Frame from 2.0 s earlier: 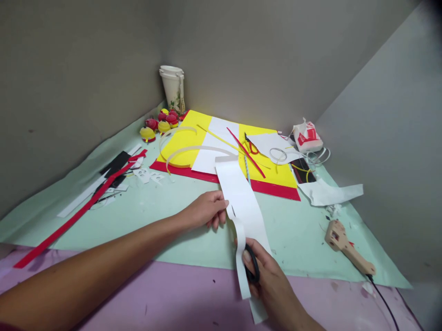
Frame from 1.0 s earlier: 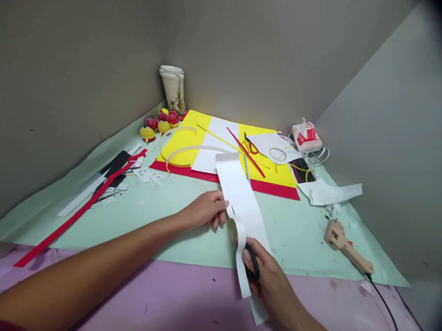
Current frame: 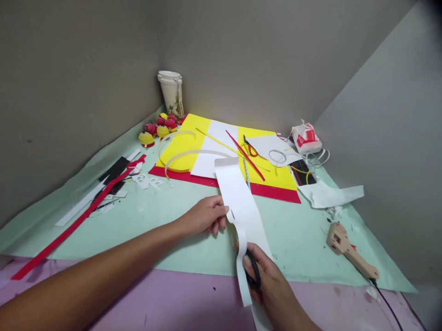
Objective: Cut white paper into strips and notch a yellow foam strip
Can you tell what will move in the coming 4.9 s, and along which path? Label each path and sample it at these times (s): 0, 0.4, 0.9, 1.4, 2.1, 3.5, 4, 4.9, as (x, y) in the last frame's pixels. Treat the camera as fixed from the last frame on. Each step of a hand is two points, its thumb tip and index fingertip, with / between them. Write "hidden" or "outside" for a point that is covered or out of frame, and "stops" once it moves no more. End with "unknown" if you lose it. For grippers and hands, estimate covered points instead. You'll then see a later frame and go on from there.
long white paper sheet: (244, 218) (243, 216) (244, 215) (244, 216) (244, 216) (245, 219) (243, 218) (234, 203)
black-handled scissors: (252, 260) (250, 259) (250, 257) (250, 258) (250, 257) (237, 264) (239, 263) (233, 258)
left hand: (230, 209)/(224, 214) (231, 207)/(225, 213) (230, 207)/(224, 212) (230, 207)/(224, 213) (230, 207)/(224, 214) (228, 209)/(221, 219) (226, 206)/(221, 218) (221, 197)/(221, 206)
right hand: (242, 252)/(235, 251) (240, 251)/(233, 250) (240, 250)/(231, 249) (240, 250)/(231, 249) (240, 248)/(231, 246) (234, 264)/(227, 255) (236, 260)/(226, 252) (227, 252)/(222, 241)

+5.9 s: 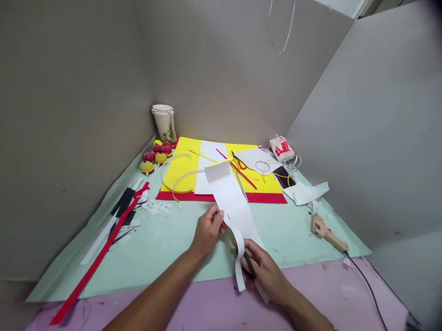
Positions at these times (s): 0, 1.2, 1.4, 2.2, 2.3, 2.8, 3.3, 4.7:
long white paper sheet: (238, 217) (241, 217) (241, 218) (242, 217) (243, 218) (243, 218) (243, 218) (244, 223)

